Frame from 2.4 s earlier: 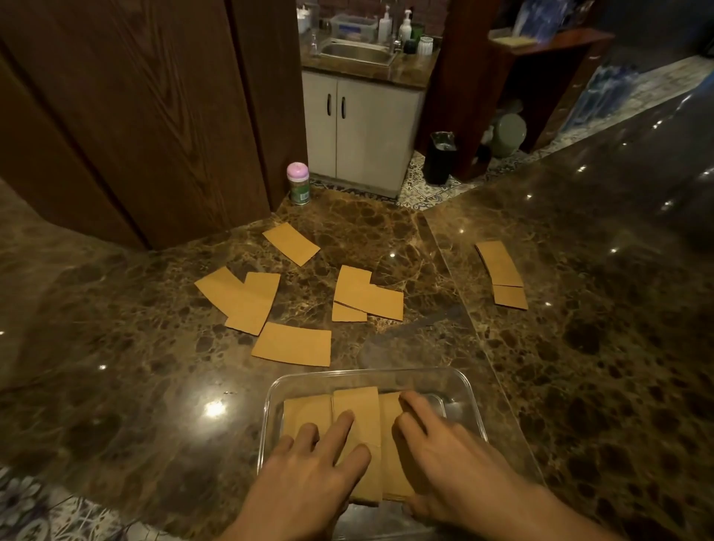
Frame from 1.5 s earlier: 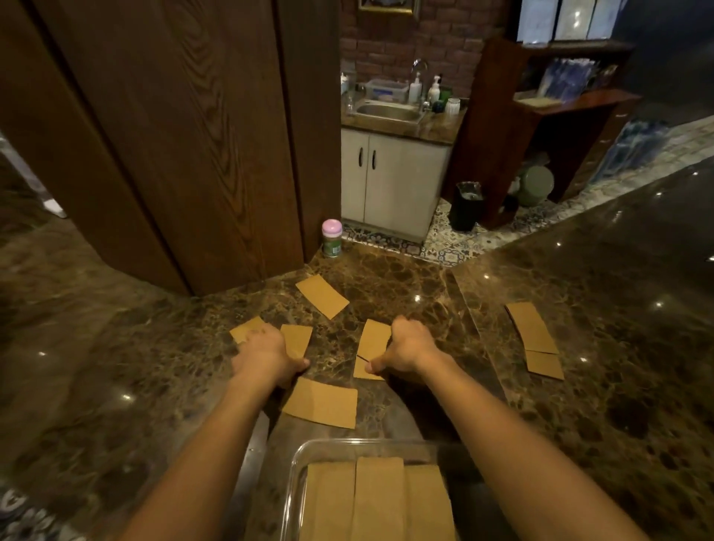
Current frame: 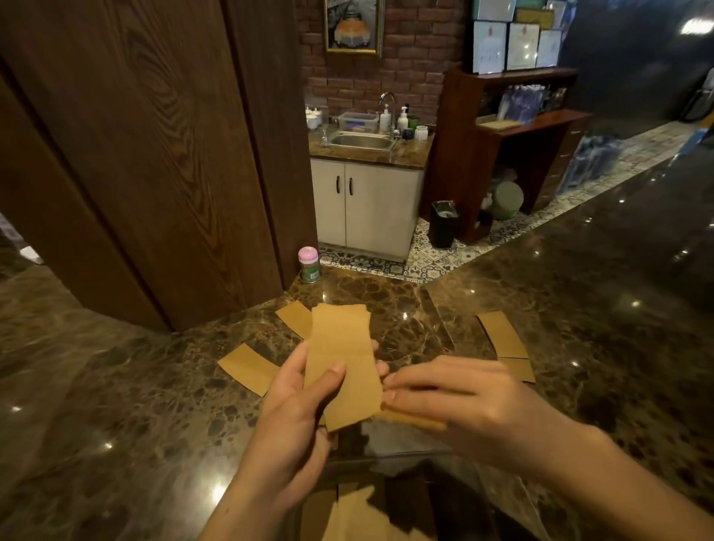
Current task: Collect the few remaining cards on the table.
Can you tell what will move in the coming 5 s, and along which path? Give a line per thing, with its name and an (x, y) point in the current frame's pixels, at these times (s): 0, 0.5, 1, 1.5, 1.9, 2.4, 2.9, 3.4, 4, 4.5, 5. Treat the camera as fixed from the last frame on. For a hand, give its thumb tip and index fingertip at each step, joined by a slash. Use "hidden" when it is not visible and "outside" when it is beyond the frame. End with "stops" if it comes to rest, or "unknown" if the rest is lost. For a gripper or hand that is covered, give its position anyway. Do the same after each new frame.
small stack of brown cards: (407, 417) (401, 363) (399, 374) (403, 376) (386, 323) (410, 349) (417, 338) (417, 356) (418, 359) (426, 353) (446, 353)
brown card: (343, 364) (357, 363) (353, 357) (331, 345) (338, 352) (340, 350) (326, 339) (347, 326) (367, 338) (377, 336) (383, 341)
left hand: (345, 365)/(352, 333) (390, 381)/(380, 336) (382, 379)/(369, 332) (352, 353)/(341, 321) (346, 345)/(343, 318) (364, 355)/(346, 321) (353, 343)/(339, 314) (368, 351)/(362, 319) (361, 335)/(365, 318) (378, 345)/(373, 311) (385, 368)/(361, 311)
right hand: (399, 413)/(385, 394) (402, 325)/(398, 332) (410, 363)/(416, 294) (389, 361)/(382, 298) (415, 315)/(429, 321) (398, 346)/(395, 321) (420, 334)/(419, 314) (423, 351)/(414, 331) (419, 350)/(413, 323) (424, 342)/(424, 313) (435, 355)/(434, 327)

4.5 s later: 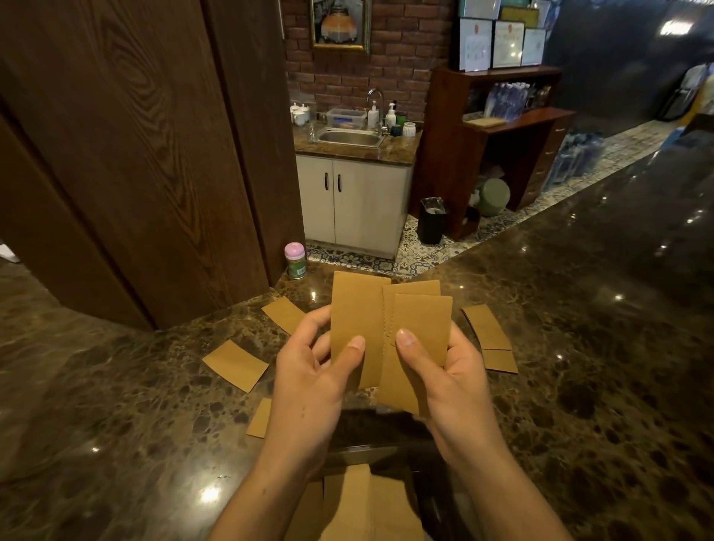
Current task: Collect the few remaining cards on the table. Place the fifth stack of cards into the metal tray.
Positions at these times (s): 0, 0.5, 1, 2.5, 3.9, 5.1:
small stack of brown cards: (407, 344) (425, 343) (461, 337) (385, 356) outside (348, 528)
brown card: (358, 328) (363, 331) (368, 342) (337, 327) hidden hidden
left hand: (360, 336)/(355, 303) (366, 359)/(341, 302) (344, 353)/(352, 352) (336, 331)/(360, 336) (215, 474)/(222, 444) outside
right hand: (405, 333)/(406, 305) (415, 345)/(414, 318) (461, 326)/(443, 297) (384, 352)/(372, 327) outside/(291, 511) outside/(336, 521)

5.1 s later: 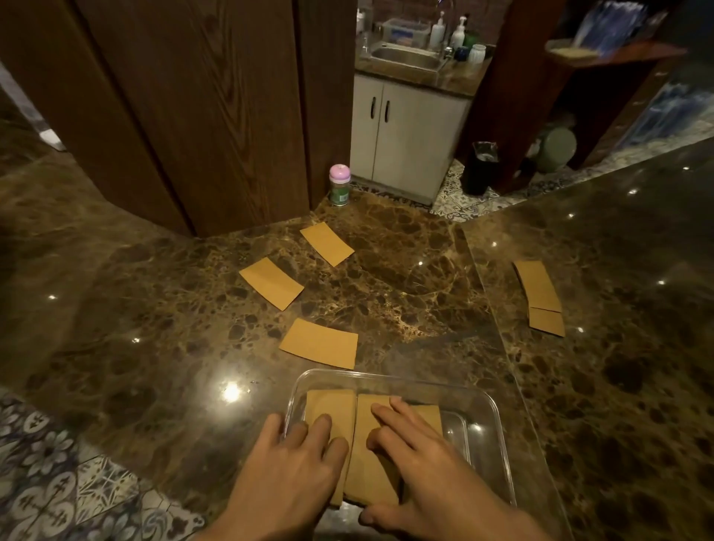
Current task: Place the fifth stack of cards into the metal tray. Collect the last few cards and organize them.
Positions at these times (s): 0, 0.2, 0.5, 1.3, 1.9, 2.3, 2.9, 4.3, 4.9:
small stack of brown cards: (374, 448) (373, 448) (376, 428) hidden hidden hidden hidden hidden hidden
brown card: (319, 342) (319, 342) (319, 342) (334, 254) (388, 257) (386, 241) (452, 297) (458, 283) (490, 298)
brown card: (271, 283) (271, 283) (271, 283) (305, 256) (338, 247) (345, 268) (397, 288) (359, 289) (380, 293)
brown card: (327, 243) (327, 243) (327, 243) (338, 242) (346, 241) (338, 250) (398, 285) hidden hidden
left hand: (315, 482)/(313, 469) (313, 456)/(315, 460) (311, 351)/(314, 330) (305, 267)/(320, 233) (341, 261)/(339, 234) (358, 241)/(381, 246) (433, 277)/(450, 258) (392, 278)/(391, 244) (401, 270)/(399, 246)
right hand: (358, 516)/(361, 440) (357, 518)/(362, 452) (349, 343)/(359, 336) (329, 269)/(337, 255) (386, 252)/(379, 247) (393, 253)/(389, 233) (449, 289)/(469, 225) (447, 277)/(473, 234) (504, 274)/(484, 252)

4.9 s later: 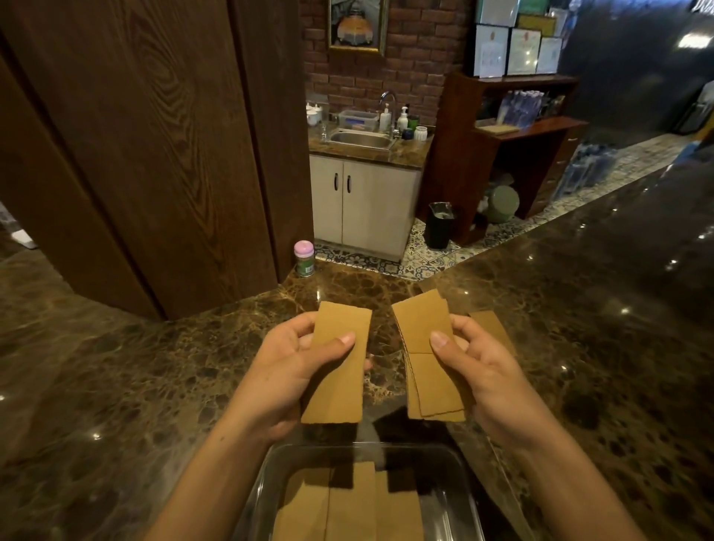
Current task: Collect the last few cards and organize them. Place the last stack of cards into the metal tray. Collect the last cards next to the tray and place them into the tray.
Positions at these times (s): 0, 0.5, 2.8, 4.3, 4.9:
brown card: (430, 357) (415, 343) outside (400, 507) hidden
brown card: (337, 363) (364, 396) hidden hidden hidden
left hand: (351, 341)/(350, 318) (378, 391)/(376, 326) (438, 505)/(416, 457) (412, 381)/(403, 348) (471, 345)/(455, 340)
right hand: (437, 335)/(423, 316) (413, 321)/(399, 300) outside/(392, 512) (462, 335)/(487, 331) (472, 338)/(503, 336)

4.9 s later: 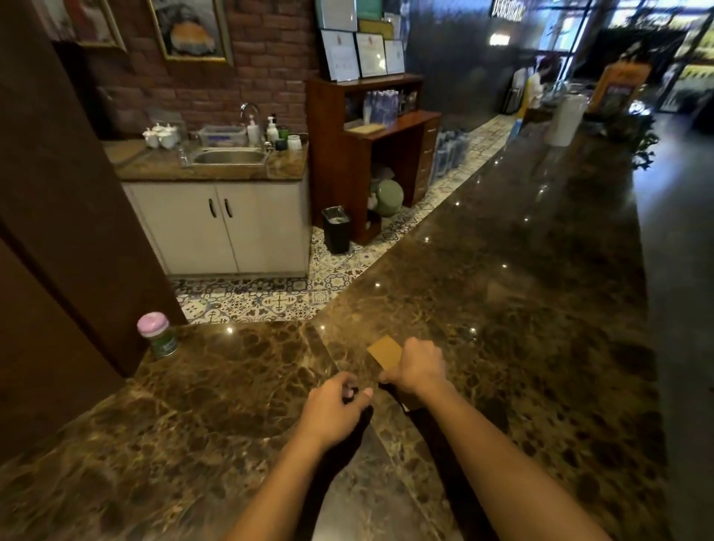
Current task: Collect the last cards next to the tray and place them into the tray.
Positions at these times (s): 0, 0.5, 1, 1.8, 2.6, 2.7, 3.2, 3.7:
pair of brown cards: (389, 359) (340, 388) (310, 436) outside outside outside outside outside
left hand: (373, 391)/(358, 385) (340, 356)/(333, 354) (322, 403)/(310, 351) outside/(244, 461) outside outside outside outside
right hand: (375, 376)/(406, 360) (334, 387)/(338, 374) (328, 507)/(316, 414) outside outside outside outside outside

